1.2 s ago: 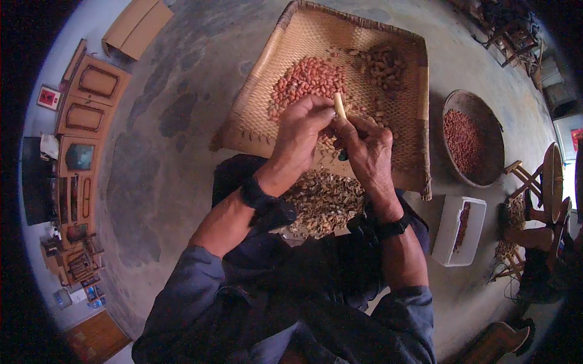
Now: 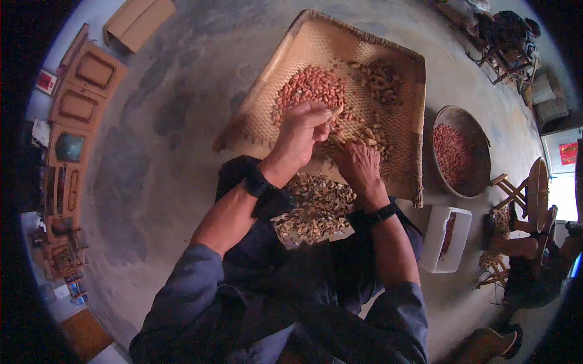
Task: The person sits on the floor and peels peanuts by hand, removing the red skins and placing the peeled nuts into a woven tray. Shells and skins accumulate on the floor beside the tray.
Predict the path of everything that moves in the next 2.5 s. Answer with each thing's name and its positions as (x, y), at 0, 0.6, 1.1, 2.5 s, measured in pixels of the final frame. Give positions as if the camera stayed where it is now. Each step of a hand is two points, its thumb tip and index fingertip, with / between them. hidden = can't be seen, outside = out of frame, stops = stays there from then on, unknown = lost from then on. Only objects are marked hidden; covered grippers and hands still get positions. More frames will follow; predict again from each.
peanut pod: (337, 111) (346, 114) (349, 118) (351, 123)
left hand: (326, 111)/(327, 113) (337, 115)/(339, 115) (343, 122)/(347, 116) (350, 133)/(352, 119)
right hand: (338, 155)/(349, 153) (349, 122)/(349, 118) (351, 122)/(349, 130) (356, 128)/(347, 130)

